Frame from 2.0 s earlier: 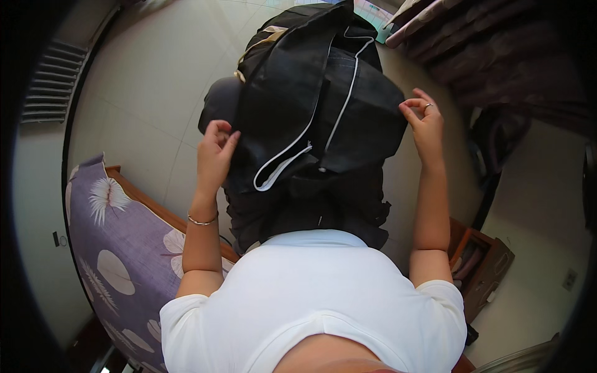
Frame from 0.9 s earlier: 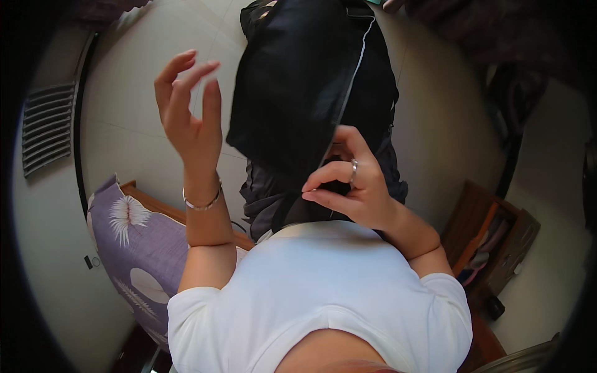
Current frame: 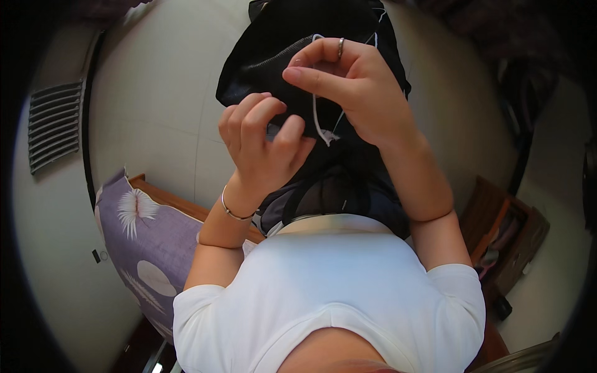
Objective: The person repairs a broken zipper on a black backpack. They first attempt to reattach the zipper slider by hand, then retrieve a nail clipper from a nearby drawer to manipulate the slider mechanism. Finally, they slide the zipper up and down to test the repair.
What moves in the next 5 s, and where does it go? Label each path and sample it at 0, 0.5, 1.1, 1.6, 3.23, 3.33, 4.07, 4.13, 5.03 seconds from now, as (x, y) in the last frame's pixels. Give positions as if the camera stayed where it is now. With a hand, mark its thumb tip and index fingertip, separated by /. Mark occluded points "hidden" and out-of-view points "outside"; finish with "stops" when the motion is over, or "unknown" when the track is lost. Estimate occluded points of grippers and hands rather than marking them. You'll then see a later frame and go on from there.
black bag with white zipper: (298, 61) (323, 66) (327, 81) (329, 81) (326, 89) stops
left hand: (314, 127)/(297, 120) (328, 134)/(334, 119) (333, 148)/(338, 149) (339, 147)/(344, 146) (337, 150)/(346, 149) (337, 151)/(346, 149) (339, 154)/(351, 148) (340, 154)/(351, 148) (338, 150)/(344, 148)
right hand: (291, 79)/(290, 71) (377, 84)/(369, 76) (361, 154)/(355, 146) (367, 138)/(358, 132) (373, 150)/(366, 145) (372, 148)/(364, 145) stops

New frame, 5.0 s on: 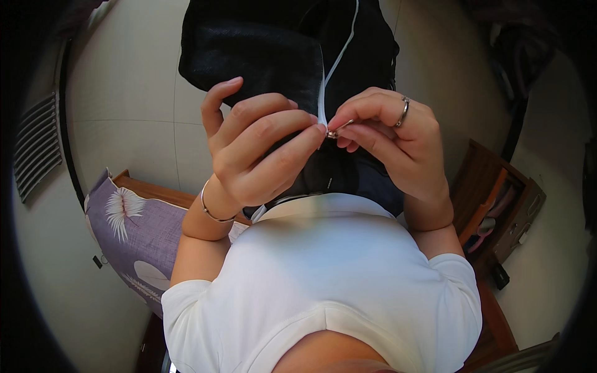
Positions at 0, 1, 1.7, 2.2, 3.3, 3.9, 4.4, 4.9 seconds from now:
small metal zipper slider: (332, 134) (334, 133) (332, 126) (336, 124) (327, 121) (331, 115) (326, 113) (323, 111)
left hand: (311, 132)/(317, 131) (310, 131)/(316, 127) (311, 124)/(313, 120) (308, 124)/(314, 119) (307, 118)/(309, 114) (304, 114)/(305, 112) (300, 113)/(305, 109) unknown
right hand: (349, 126)/(339, 126) (346, 124)/(344, 120) (344, 118)/(342, 110) (348, 117)/(344, 111) (336, 126)/(336, 112) (338, 118)/(342, 107) (333, 115)/(340, 106) (332, 112)/(338, 102)

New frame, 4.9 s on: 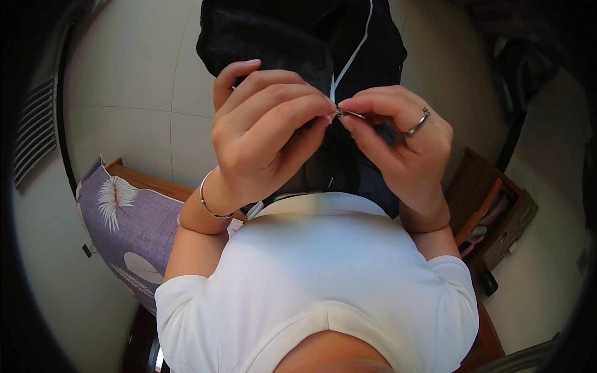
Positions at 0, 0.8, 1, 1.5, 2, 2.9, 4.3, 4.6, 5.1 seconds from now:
small metal zipper slider: (340, 113) (330, 115) (329, 122) (328, 128) (327, 135) (298, 121) (331, 116) (324, 105) (323, 105)
right hand: (348, 115)/(357, 106) (332, 119)/(342, 102) (326, 127)/(336, 109) (334, 142)/(333, 129) (337, 153)/(338, 143) (318, 124)/(326, 96) (356, 110)/(359, 104) (350, 107)/(357, 99) (339, 109)/(347, 103)

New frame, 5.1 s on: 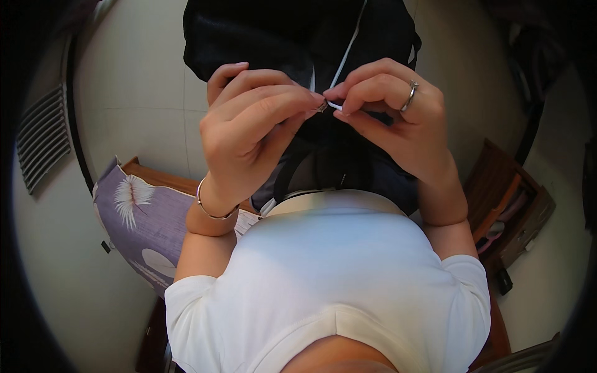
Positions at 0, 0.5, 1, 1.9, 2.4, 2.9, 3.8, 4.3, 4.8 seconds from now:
black bag with white zipper: (298, 45) (295, 47) (286, 49) (289, 45) (289, 48) (285, 48) (284, 44) (286, 37) (286, 38)
small metal zipper slider: (322, 106) (324, 108) (323, 105) (314, 103) (304, 109) (304, 107) (301, 103) (276, 94) (281, 86)
left hand: (297, 106)/(306, 103) (306, 109)/(311, 105) (297, 106)/(306, 103) (297, 103)/(298, 95) (288, 107)/(286, 101) (291, 111)/(287, 102) (288, 105)/(284, 96) (264, 96)/(249, 88) (271, 99)/(260, 83)
right hand: (341, 109)/(349, 103) (342, 110)/(343, 95) (324, 108)/(322, 91) (316, 107)/(324, 96) (307, 115)/(309, 102) (316, 116)/(308, 95) (302, 111)/(300, 96) (286, 101)/(286, 88) (291, 94)/(292, 82)

